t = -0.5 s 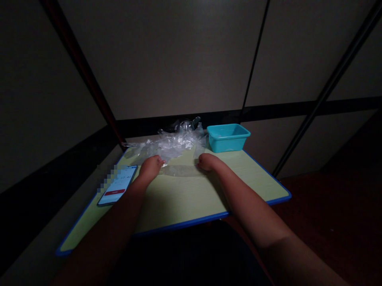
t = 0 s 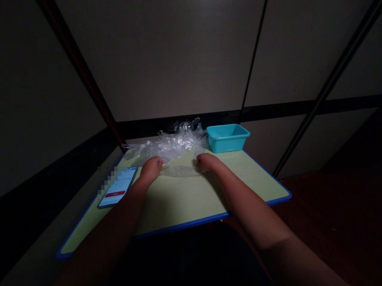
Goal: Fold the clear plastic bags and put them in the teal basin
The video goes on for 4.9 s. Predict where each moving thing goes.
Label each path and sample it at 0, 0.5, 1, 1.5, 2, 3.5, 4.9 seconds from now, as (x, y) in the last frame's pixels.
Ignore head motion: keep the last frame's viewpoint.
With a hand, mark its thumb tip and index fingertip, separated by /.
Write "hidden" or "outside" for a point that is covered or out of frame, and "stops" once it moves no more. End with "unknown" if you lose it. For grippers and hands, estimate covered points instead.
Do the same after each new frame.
clear plastic bag: (180, 171) (182, 169) (183, 170) (186, 168) (180, 170) (188, 174) (178, 179)
left hand: (163, 161)/(162, 165) (175, 163)/(174, 157) (187, 181)/(191, 169) (188, 175)/(188, 162) (190, 174)/(187, 163) (184, 177)/(184, 163) (186, 182)/(181, 165)
right hand: (197, 166)/(199, 164) (198, 166)/(200, 163) (198, 165)/(200, 162) (195, 151)/(197, 150) (184, 171)/(182, 161) (192, 169)/(191, 156) (184, 193)/(177, 172)

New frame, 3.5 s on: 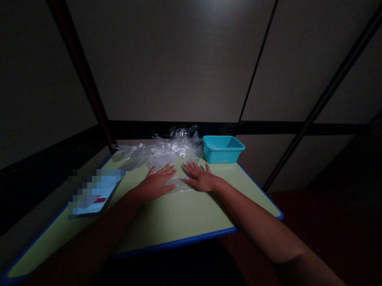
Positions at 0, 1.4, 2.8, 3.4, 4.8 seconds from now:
clear plastic bag: (180, 184) (167, 189) (176, 184) (169, 187) (168, 193)
left hand: (175, 186)/(177, 171) (176, 193)/(173, 173) (172, 185)/(170, 168) (160, 161)/(162, 167) (162, 163)/(161, 171)
right hand: (185, 178)/(184, 164) (173, 206)/(168, 180) (185, 191)/(185, 171) (181, 187)/(179, 170) (178, 187)/(174, 173)

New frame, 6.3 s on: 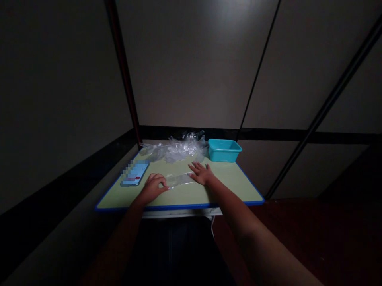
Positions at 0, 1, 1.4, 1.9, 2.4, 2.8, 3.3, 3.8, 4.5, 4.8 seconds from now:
clear plastic bag: (180, 180) (183, 181) (182, 180) (182, 180) (182, 179) (182, 179) (183, 179) (184, 180) (187, 178) (188, 179)
left hand: (169, 188)/(165, 187) (168, 187)/(165, 189) (166, 185)/(164, 187) (169, 186)/(165, 186) (167, 185)/(165, 185) (167, 185)/(172, 181) (165, 185)/(172, 185) (164, 185)/(172, 185) (202, 192)/(197, 176) (211, 179)/(202, 172)

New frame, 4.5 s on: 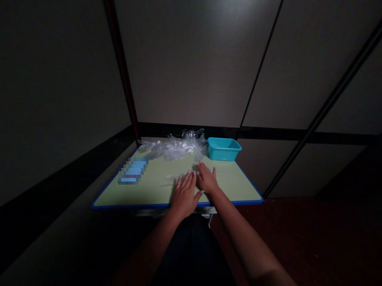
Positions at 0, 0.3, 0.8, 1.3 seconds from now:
left hand: (200, 190)/(196, 174) (210, 178)/(201, 171) (204, 184)/(192, 177) (173, 190)/(163, 182)

